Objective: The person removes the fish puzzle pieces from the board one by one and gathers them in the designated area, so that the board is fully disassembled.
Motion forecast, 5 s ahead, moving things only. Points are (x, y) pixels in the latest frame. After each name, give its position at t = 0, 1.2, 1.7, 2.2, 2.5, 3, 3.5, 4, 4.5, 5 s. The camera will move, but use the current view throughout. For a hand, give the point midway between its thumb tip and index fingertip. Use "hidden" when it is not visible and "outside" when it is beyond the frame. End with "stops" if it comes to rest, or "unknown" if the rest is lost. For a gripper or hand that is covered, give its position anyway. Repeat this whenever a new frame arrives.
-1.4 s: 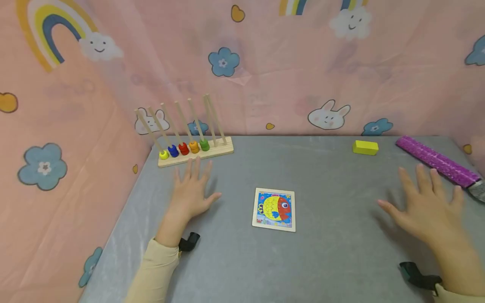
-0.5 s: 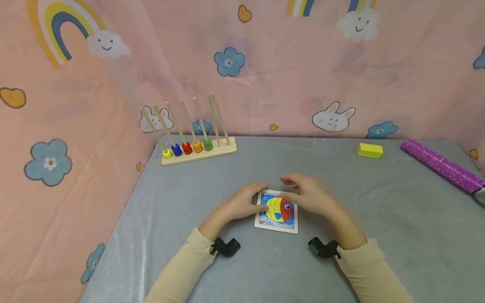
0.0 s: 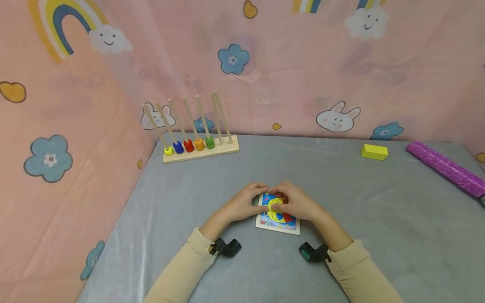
blue corner puzzle piece with yellow patch: (268, 199) (268, 199) (269, 198) (269, 197) (274, 194) (303, 184) (334, 178) (335, 178) (336, 179) hidden
right hand: (277, 200) (276, 200) (276, 198) (276, 196) (281, 192) (311, 183) (341, 176) (342, 177) (344, 175) (327, 179)

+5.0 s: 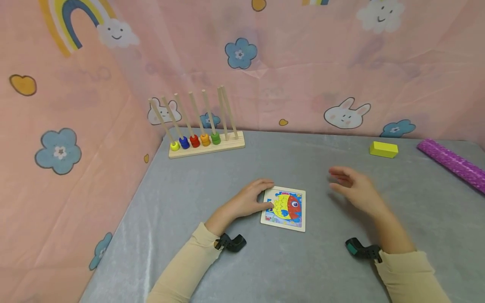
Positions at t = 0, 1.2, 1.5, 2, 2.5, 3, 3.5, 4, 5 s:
yellow, red and blue edge puzzle piece: (285, 197) (285, 197) (285, 197) (285, 197) (285, 196) (285, 196) (286, 195) (303, 183) (369, 179)
right hand: (335, 177) (284, 198) (284, 199) (284, 199) (288, 196) (289, 195) (291, 195) (310, 183) (373, 178)

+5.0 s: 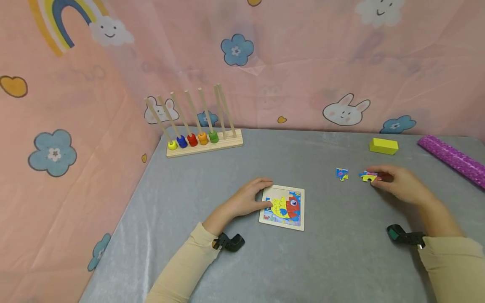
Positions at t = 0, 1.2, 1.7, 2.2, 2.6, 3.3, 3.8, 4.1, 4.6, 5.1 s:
right hand: (373, 175) (359, 175) (317, 180) (299, 189) (297, 196) (298, 202) (297, 203) (297, 197) (298, 195) (303, 191)

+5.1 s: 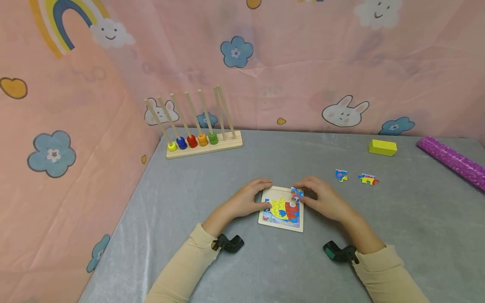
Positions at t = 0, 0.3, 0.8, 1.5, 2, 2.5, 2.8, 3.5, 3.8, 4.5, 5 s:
blue and red corner puzzle piece: (297, 194) (312, 185) (354, 178) (394, 183) stops
right hand: (303, 193) (318, 184) (360, 177) (396, 180) (397, 182) (396, 177) (375, 179) (297, 195) (280, 198) (274, 204) (275, 205)

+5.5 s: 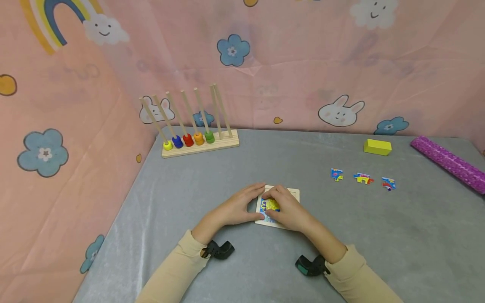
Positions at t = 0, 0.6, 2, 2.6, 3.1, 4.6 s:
blue and yellow fish tail puzzle piece: (268, 205) (269, 204) (277, 199) (330, 190) (338, 191) (339, 191)
right hand: (271, 204) (271, 204) (282, 199) (331, 189) (340, 189) (312, 194)

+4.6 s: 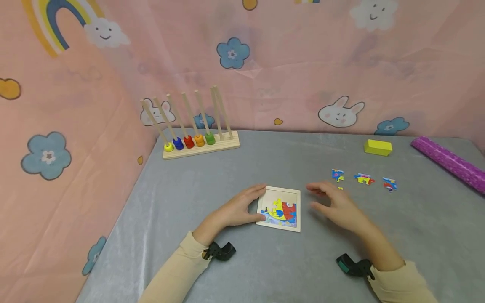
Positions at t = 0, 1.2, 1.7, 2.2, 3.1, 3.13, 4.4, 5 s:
yellow fish body puzzle piece: (279, 207) (280, 207) (279, 206) (281, 205) (350, 192) (352, 192) (365, 195) (364, 193)
right hand: (313, 195) (284, 206) (284, 205) (287, 201) (357, 189) (359, 189) (372, 192) (365, 190)

